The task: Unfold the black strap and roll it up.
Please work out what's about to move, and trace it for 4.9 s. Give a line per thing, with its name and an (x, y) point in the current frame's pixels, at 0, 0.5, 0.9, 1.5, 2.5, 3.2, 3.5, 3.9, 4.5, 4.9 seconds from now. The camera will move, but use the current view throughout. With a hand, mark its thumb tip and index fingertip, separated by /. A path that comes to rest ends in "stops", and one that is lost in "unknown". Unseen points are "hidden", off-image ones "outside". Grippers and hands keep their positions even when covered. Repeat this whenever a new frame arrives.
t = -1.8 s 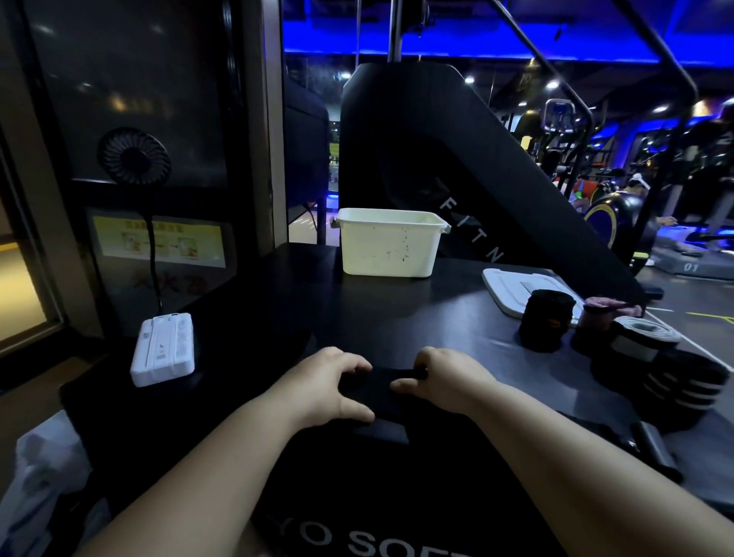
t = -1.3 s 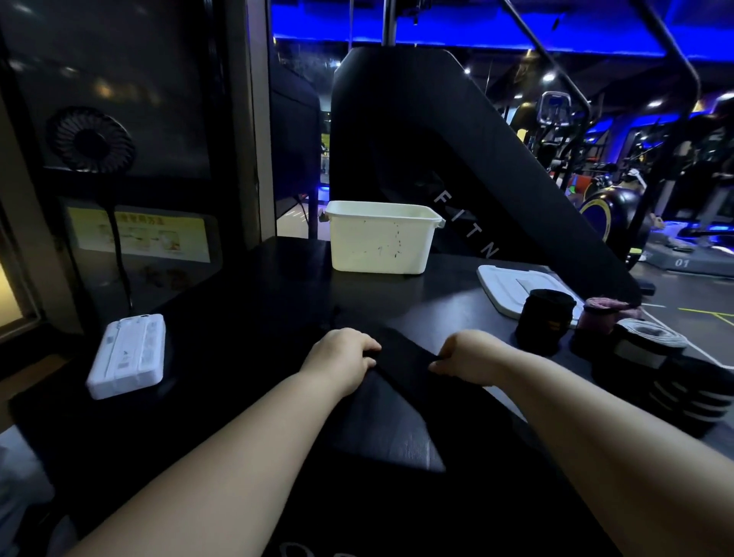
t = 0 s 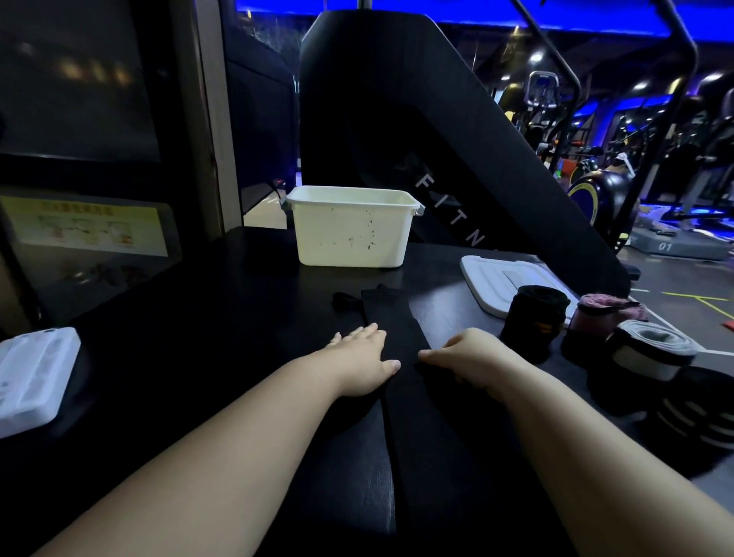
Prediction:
black wrist wrap strap: (415, 390) (422, 364) (430, 366) (427, 371) (435, 427) (436, 421) stops
left hand: (397, 359)/(383, 325) (405, 330)/(403, 310) (412, 325)/(407, 308) (407, 419)/(428, 409) (428, 519)/(428, 457) (429, 500)/(427, 452) (435, 495)/(430, 454) (436, 473)/(430, 444) (435, 470)/(437, 480) (438, 462)/(438, 471)
right hand: (417, 353)/(442, 371) (435, 331)/(455, 343) (438, 318)/(451, 322) (440, 431)/(446, 428) (446, 518)/(449, 478) (454, 514)/(456, 474) (456, 516)/(456, 471) (456, 520)/(461, 483) (451, 489)/(452, 476) (452, 516)/(451, 473)

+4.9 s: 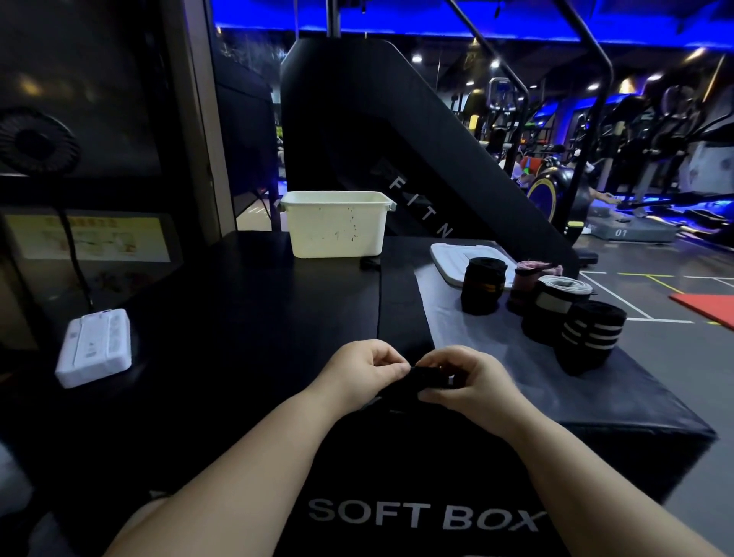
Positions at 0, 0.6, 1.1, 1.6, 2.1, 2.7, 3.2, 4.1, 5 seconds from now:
left hand: (409, 366)/(408, 371) (406, 386)/(411, 360) (403, 368)/(404, 361) (404, 373)/(404, 357) (401, 348)/(396, 366) (400, 356)/(396, 347) (402, 359)/(394, 349) (396, 350)/(396, 346) (396, 353)/(394, 332)
right hand: (419, 399)/(415, 366) (416, 382)/(416, 363) (419, 396)/(420, 363) (418, 371)/(418, 356) (423, 360)/(422, 348) (422, 346)/(421, 351) (417, 374)/(423, 348) (418, 350)/(429, 364) (421, 353)/(424, 354)

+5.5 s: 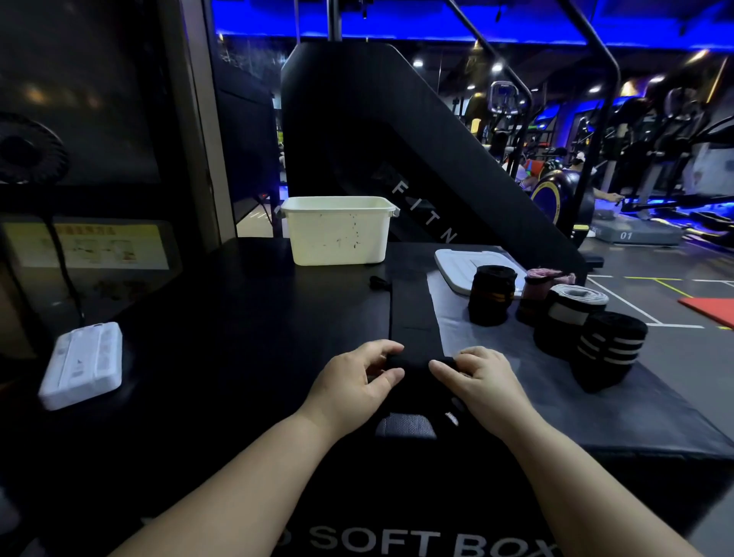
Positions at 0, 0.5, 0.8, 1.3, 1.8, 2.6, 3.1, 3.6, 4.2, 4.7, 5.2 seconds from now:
left hand: (401, 371)/(405, 345) (408, 376)/(405, 359) (400, 360)/(397, 351) (406, 383)/(414, 351) (403, 372)/(407, 348) (415, 368)/(406, 358) (414, 374)/(411, 347) (408, 362)/(405, 346) (405, 371)/(405, 353) (418, 393)/(408, 348) (414, 371)/(406, 350)
right hand: (429, 363)/(451, 393) (434, 363)/(447, 375) (429, 376)/(430, 364) (427, 378)/(431, 362) (430, 379)/(427, 346) (429, 366)/(431, 368) (427, 371)/(430, 353) (423, 377)/(431, 357) (428, 382)/(428, 343) (433, 364)/(432, 352) (425, 398)/(426, 349)

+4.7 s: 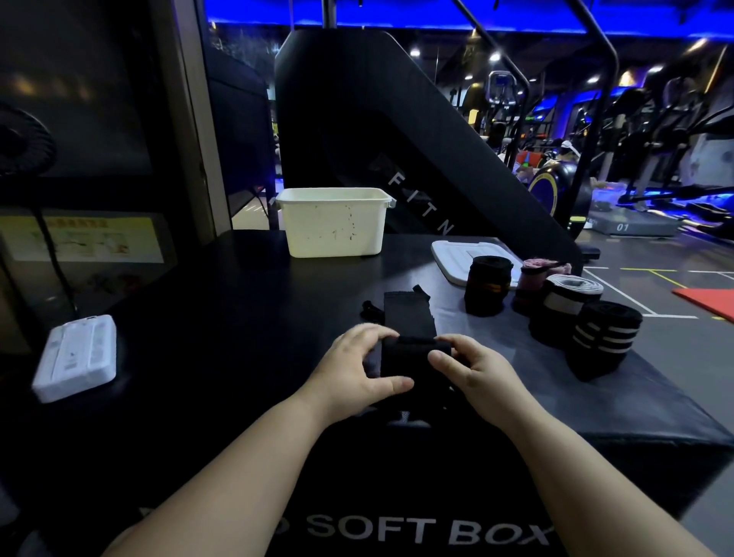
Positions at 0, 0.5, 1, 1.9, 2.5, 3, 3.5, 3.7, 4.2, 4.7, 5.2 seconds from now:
black wrist wrap strap: (412, 349) (414, 351) (416, 353) (417, 355) (416, 351) (417, 355) (412, 352) (416, 354) (415, 355) (416, 347) (426, 321)
left hand: (414, 383)/(404, 339) (409, 361)/(402, 341) (408, 379)/(403, 328) (403, 343)/(404, 342) (415, 364)/(409, 327) (408, 345)/(397, 340) (411, 373)/(403, 322) (412, 362)/(398, 330) (408, 357)/(392, 342) (408, 343)/(371, 361) (422, 309)/(401, 291)
right hand: (429, 354)/(427, 342) (420, 387)/(421, 339) (415, 381)/(426, 345) (418, 370)/(431, 355) (430, 344)/(444, 374) (425, 376)/(429, 347) (429, 353)/(437, 340) (424, 374)/(432, 339) (430, 347)/(438, 350) (432, 334)/(436, 343) (425, 331)/(448, 332)

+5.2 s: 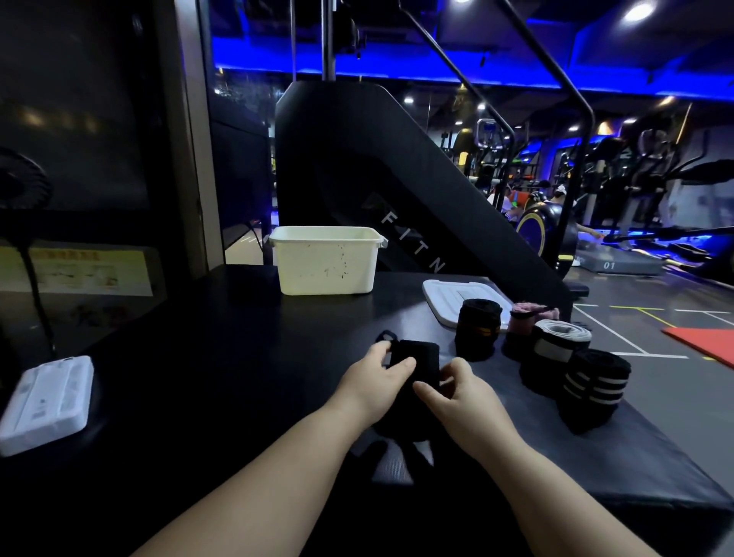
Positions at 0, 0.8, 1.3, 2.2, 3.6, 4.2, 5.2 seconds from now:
black wrist wrap strap: (415, 369) (393, 327) (386, 330) (391, 336) (395, 335) (390, 336) (383, 333)
left hand: (411, 357)/(391, 335) (404, 336)/(386, 314) (395, 354)/(390, 316) (396, 357)/(399, 320) (399, 361)/(397, 321) (391, 359)/(395, 319) (391, 347)/(388, 321)
right hand: (414, 380)/(437, 381) (399, 331)/(412, 306) (396, 343)/(402, 327) (403, 311)/(392, 308) (409, 318)/(397, 303) (418, 318)/(414, 312) (398, 323)/(409, 338)

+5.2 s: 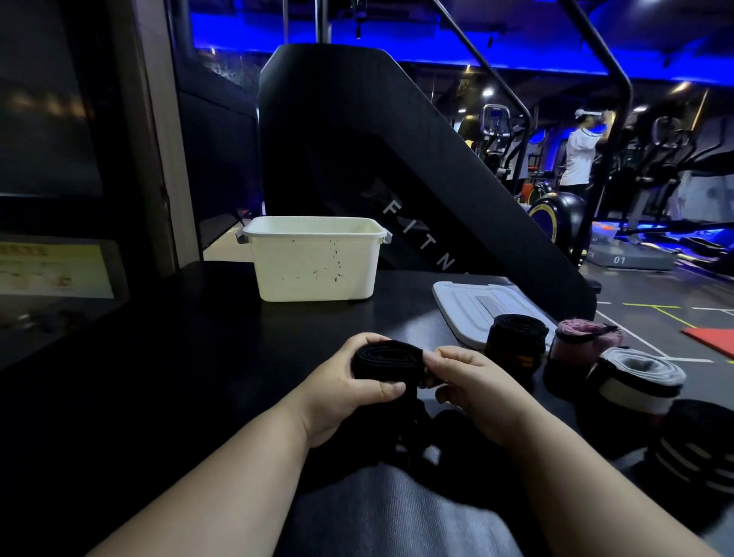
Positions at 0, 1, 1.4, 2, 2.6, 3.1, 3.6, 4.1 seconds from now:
left hand: (402, 391)/(396, 348) (389, 397)/(396, 336) (402, 419)/(399, 353) (400, 387)/(387, 345) (394, 394)/(394, 346) (393, 377)/(387, 345) (404, 375)/(381, 340) (398, 393)/(388, 344)
right hand: (412, 357)/(427, 377) (401, 372)/(407, 371) (410, 379)/(440, 389) (403, 367)/(419, 377) (403, 368)/(424, 379) (407, 373)/(423, 377) (415, 360)/(407, 376) (417, 366)/(423, 365)

